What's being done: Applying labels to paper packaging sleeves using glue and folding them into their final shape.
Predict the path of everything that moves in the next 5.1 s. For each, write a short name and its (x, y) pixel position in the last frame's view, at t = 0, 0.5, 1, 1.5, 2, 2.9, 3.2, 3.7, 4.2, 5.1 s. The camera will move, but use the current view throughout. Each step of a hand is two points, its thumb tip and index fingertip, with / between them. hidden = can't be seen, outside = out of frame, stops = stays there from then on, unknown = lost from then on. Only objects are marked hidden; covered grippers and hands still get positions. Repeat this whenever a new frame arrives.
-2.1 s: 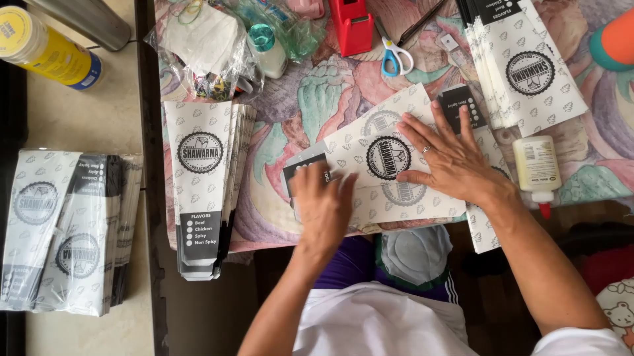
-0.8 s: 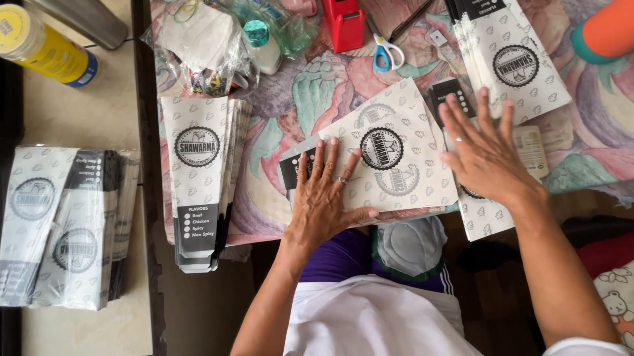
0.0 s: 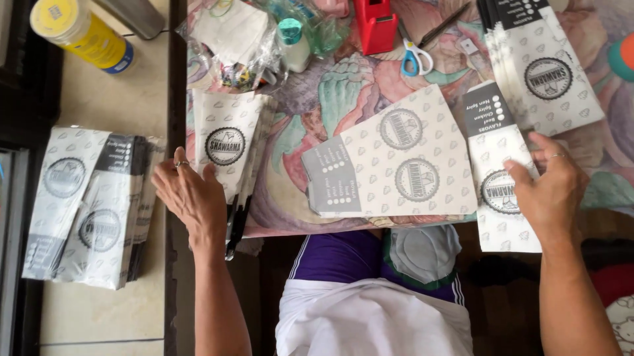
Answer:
folded shawarma paper sleeve: (222, 161) (223, 161) (223, 161) (220, 167) (157, 128) (230, 149) stops
bunch of folded shawarma paper sleeves: (500, 173) (421, 159) (404, 162) (404, 170) (407, 171) (408, 169) (417, 151) (408, 156) (401, 171) (485, 248)
left hand: (209, 168)/(178, 151) (400, 200)/(415, 172) (216, 191)/(167, 192) (194, 203)/(186, 206) (178, 192)/(173, 191) (345, 169)/(343, 153) (353, 139)/(352, 123) (367, 169)/(360, 153) (376, 187)/(371, 176) (385, 174)/(371, 167)
right hand: (508, 162)/(533, 136) (439, 149)/(430, 161) (424, 153)/(424, 173) (422, 171)/(420, 147) (426, 179)/(426, 141) (420, 173)/(419, 144) (438, 151)/(434, 157) (407, 215)/(413, 201) (403, 181)/(407, 166) (491, 252)/(496, 254)

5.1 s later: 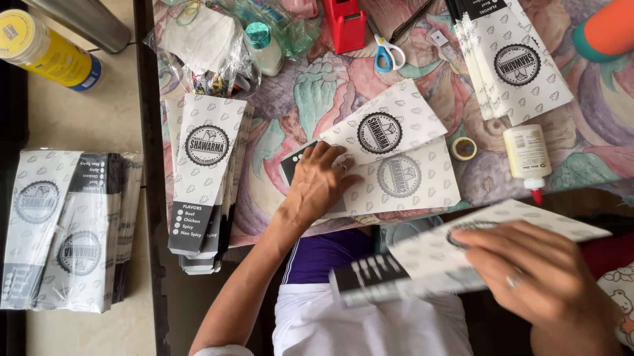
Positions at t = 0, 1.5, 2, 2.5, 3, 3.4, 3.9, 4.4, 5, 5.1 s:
bunch of folded shawarma paper sleeves: (451, 255) (473, 268) (388, 193) (383, 211) (409, 247) (430, 275) (383, 125) (368, 146) (372, 154) (370, 154)
folded shawarma paper sleeve: (367, 138) (385, 150) (385, 150) (385, 150) (385, 150) (385, 150) hidden hidden hidden hidden
folded shawarma paper sleeve: hidden (363, 120) (371, 132) (371, 132) (371, 132) (371, 132) hidden hidden hidden hidden
folded shawarma paper sleeve: hidden hidden hidden hidden (370, 154) (352, 107) hidden hidden hidden hidden
left hand: (364, 176)/(351, 169) (352, 145)/(348, 153) (377, 205)/(372, 199) (369, 196)/(360, 202) (318, 116)/(315, 132) (333, 141)/(338, 143) (294, 181)/(297, 182) (328, 186)/(325, 134) (329, 188)/(327, 144) (328, 188)/(323, 140)
right hand: (467, 252)/(472, 253) (474, 313)/(465, 292) (399, 184)/(411, 192) (396, 188)/(399, 192) (416, 318)/(408, 310) (493, 283)/(476, 244) (377, 139)/(374, 142) (392, 173)/(350, 122) (386, 195)/(364, 124) (371, 169)/(369, 127)

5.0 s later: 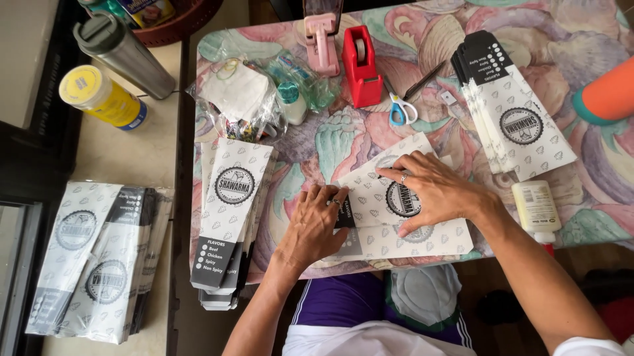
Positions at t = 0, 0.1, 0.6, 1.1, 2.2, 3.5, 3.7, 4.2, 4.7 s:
bunch of folded shawarma paper sleeves: (386, 201) (385, 201) (388, 204) (401, 183) (390, 193) (399, 185) (398, 200) (353, 243) (271, 217)
left hand: (345, 231)/(345, 190) (344, 230)/(341, 186) (344, 231)/(338, 191) (333, 198)/(302, 174) (359, 253)/(355, 240) (378, 200)/(375, 189) (370, 210)/(366, 202) (316, 271)/(309, 264) (215, 231)/(228, 235)
right hand: (400, 241)/(379, 173) (386, 215)/(384, 175) (395, 205)/(379, 180) (413, 195)/(414, 181) (403, 184)/(373, 171) (400, 196)/(408, 183) (405, 213)/(411, 192) (379, 244)/(379, 230) (415, 182)/(423, 175)

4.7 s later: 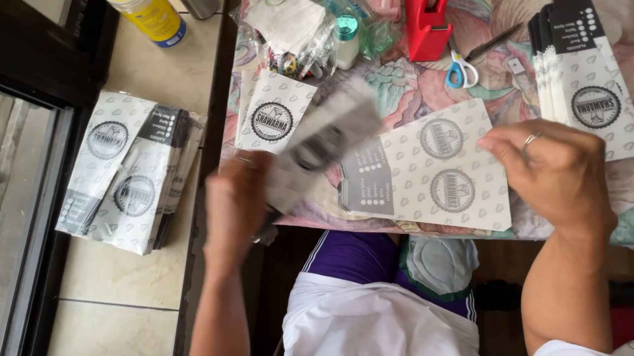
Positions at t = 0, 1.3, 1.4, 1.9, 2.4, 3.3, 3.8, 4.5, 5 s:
bunch of folded shawarma paper sleeves: (312, 158) (264, 143) stops
left hand: (255, 161)/(266, 168) (366, 215)/(358, 181) (367, 214)/(358, 183) (371, 212)/(359, 189) (370, 214)/(359, 196) (365, 214)/(357, 197) (368, 214)/(358, 197) (374, 217)/(360, 195) (364, 203)/(357, 197)
right hand: (479, 143)/(490, 136) (488, 236)/(507, 211) (486, 237)/(506, 213) (494, 235)/(508, 220) (460, 223)/(469, 203) (430, 219)/(431, 208) (433, 214)/(432, 208) (430, 209)/(432, 208) (409, 209)/(410, 203)

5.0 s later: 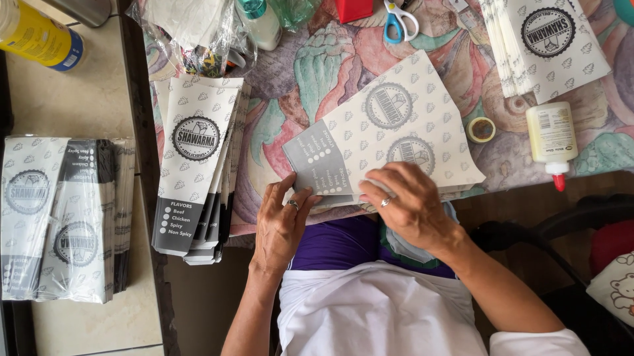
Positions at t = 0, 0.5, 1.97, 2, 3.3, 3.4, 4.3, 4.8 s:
left hand: (315, 197)/(308, 192) (318, 207)/(302, 188) (315, 207)/(313, 204) (314, 207)/(313, 204) (290, 182)/(290, 171) (289, 182)/(290, 173) (315, 202)/(314, 201) (318, 203)/(314, 200)
right hand: (365, 193)/(364, 186) (359, 193)/(357, 199) (355, 193)/(354, 197) (355, 193)/(354, 197) (356, 191)/(352, 199) (354, 193)/(352, 199) (353, 192)/(352, 198) (368, 194)/(365, 197)

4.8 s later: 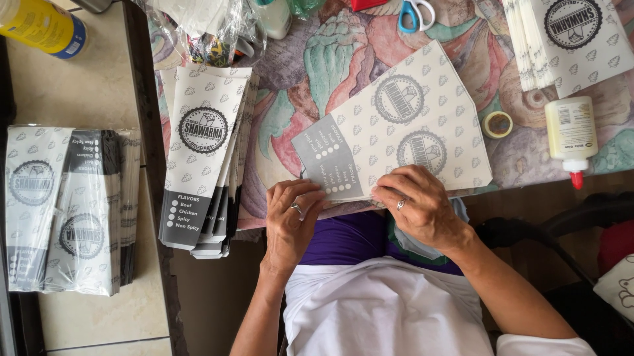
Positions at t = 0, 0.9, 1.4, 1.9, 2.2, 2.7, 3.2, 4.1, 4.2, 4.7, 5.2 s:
small roll of yellowish tape: (497, 124) (497, 124) (497, 124) (497, 124) (497, 124) (497, 124) (497, 124) (497, 124) (497, 124) (421, 189) (421, 193)
left hand: (327, 198)/(323, 196) (322, 192)/(318, 199) (322, 193)/(317, 200) (341, 209)/(352, 192) (360, 217)/(358, 192) (377, 231)/(384, 192) (380, 237)/(411, 187) (348, 205)/(413, 186) (346, 207)/(413, 187) (378, 225)/(414, 189) (358, 209)/(411, 187)
right hand: (378, 190)/(376, 193) (373, 186)/(376, 187) (377, 188)/(377, 185) (379, 185)/(383, 186) (417, 179)/(419, 186) (415, 184)/(423, 183) (441, 183)/(447, 182) (481, 175)/(485, 166) (507, 157)/(499, 155) (419, 203)/(418, 187) (418, 203)/(420, 189)

